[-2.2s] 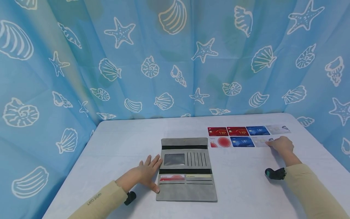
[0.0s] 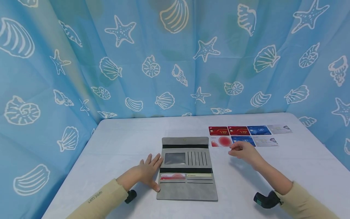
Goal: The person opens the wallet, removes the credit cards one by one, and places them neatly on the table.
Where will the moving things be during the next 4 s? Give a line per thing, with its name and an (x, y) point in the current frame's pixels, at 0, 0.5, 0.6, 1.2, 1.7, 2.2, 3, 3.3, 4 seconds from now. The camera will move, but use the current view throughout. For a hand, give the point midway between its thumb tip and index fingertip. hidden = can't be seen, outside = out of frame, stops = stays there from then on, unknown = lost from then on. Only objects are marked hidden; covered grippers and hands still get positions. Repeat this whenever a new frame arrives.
right hand: (229, 150) (215, 166) (214, 169) (211, 176) (210, 174) (210, 173) (209, 167) stops

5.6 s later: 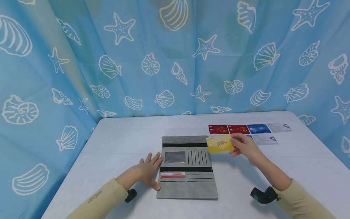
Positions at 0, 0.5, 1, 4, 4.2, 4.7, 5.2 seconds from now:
yellow VIP card: (220, 144) (231, 136) (247, 129) (289, 140) (288, 140) stops
right hand: (230, 136) (242, 131) (258, 127) (294, 140) (292, 142) stops

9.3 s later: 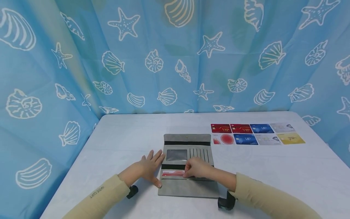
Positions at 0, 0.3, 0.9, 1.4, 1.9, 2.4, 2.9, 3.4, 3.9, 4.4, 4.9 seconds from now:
red VIP card: (173, 175) (174, 175) (174, 174) (175, 170) (173, 170) (174, 170) (176, 164) (184, 152) (200, 144) (219, 141) (231, 148)
right hand: (187, 172) (187, 173) (187, 171) (188, 165) (187, 166) (185, 169) (188, 162) (194, 151) (210, 142) (229, 135) (238, 141)

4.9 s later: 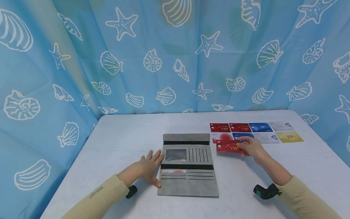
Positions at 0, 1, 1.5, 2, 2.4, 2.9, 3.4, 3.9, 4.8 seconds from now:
right hand: (237, 140) (232, 148) (232, 148) (233, 150) (233, 150) (234, 148) (222, 149) (203, 154) (187, 169)

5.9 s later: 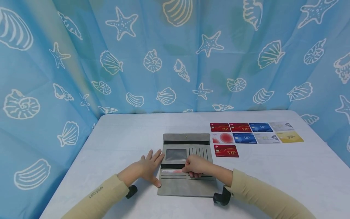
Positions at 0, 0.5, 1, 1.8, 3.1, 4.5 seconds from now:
white card with red circle: (174, 171) (175, 167) (174, 167) (175, 163) (202, 151) (245, 145)
right hand: (188, 170) (187, 163) (185, 163) (186, 157) (212, 144) (252, 136)

